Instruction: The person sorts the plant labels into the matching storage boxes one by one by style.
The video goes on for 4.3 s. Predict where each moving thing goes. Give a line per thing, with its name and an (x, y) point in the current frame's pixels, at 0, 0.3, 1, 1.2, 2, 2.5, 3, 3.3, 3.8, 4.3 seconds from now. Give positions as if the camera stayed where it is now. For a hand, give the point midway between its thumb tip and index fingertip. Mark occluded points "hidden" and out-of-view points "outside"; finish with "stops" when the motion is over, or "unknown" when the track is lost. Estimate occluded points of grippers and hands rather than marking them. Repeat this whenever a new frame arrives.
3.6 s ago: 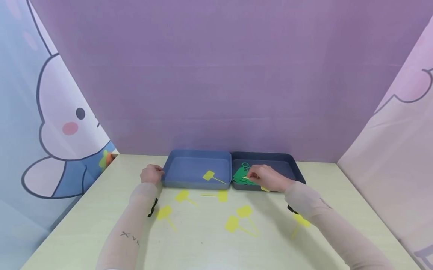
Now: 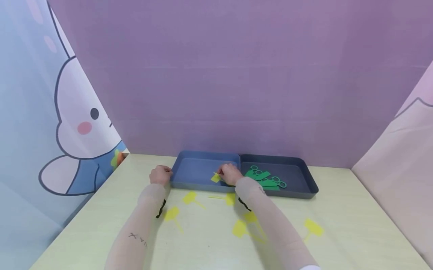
right hand: (217, 175) (216, 176) (217, 177) (217, 177) (225, 179) (233, 187) (250, 200) (261, 206) (281, 222) (298, 232)

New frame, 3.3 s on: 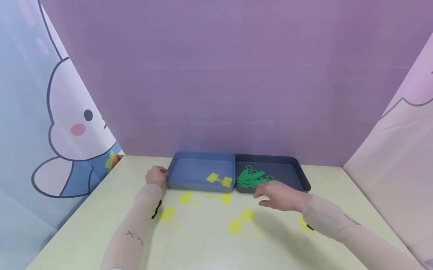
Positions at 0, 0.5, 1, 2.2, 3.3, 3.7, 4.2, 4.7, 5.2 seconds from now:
yellow T-shaped plant label: (304, 226) (304, 226) (304, 226) (297, 234) (295, 234) (292, 231) (292, 227) (290, 220) (282, 213)
right hand: (255, 204) (275, 219) (291, 229) (296, 238) (293, 237) (292, 233) (293, 229) (287, 222) (278, 215)

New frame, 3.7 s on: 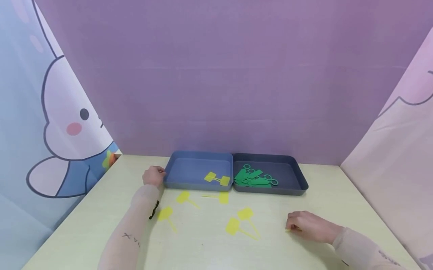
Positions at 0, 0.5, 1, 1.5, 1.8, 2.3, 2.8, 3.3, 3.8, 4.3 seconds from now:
yellow T-shaped plant label: (290, 229) (290, 226) (287, 219) (279, 212) (273, 206) (263, 197) (251, 191) (239, 186) (237, 185) (228, 181)
right hand: (290, 232) (291, 228) (285, 221) (275, 214) (268, 208) (255, 199) (244, 193) (232, 185) (223, 180) (216, 174)

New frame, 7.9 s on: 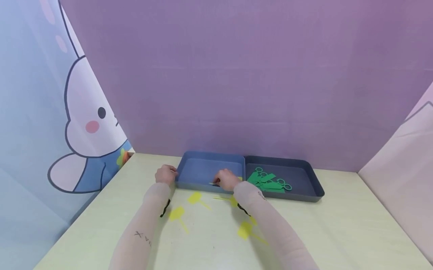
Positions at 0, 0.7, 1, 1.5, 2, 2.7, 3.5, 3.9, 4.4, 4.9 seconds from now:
yellow T-shaped plant label: (213, 184) (227, 186) stops
right hand: (213, 185) (215, 184) (217, 182) (224, 180) (238, 186) (261, 217) (264, 233) (266, 232) (269, 230) (270, 230)

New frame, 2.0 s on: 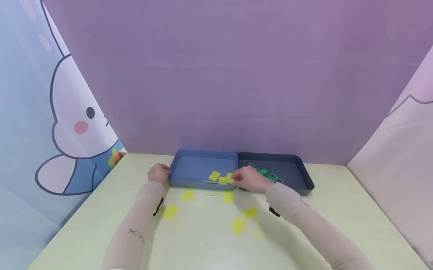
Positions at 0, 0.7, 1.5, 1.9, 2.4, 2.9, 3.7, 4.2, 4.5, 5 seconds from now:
yellow T-shaped plant label: (252, 215) (252, 215) (252, 215) (252, 215) (252, 213) (251, 214) (251, 214) (251, 208) (250, 203) (244, 188)
right hand: (230, 183) (253, 212) (256, 228) (258, 226) (262, 224) (262, 224) (263, 224) (262, 218) (261, 211) (254, 198)

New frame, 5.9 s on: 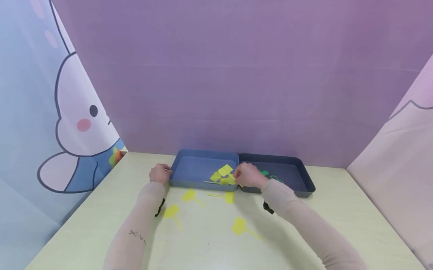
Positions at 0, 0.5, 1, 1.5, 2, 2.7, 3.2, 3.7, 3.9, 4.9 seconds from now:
right hand: (233, 181) (231, 178) (225, 177) (225, 178) (225, 175) (225, 175) (226, 175) (228, 176) (228, 180) (242, 200)

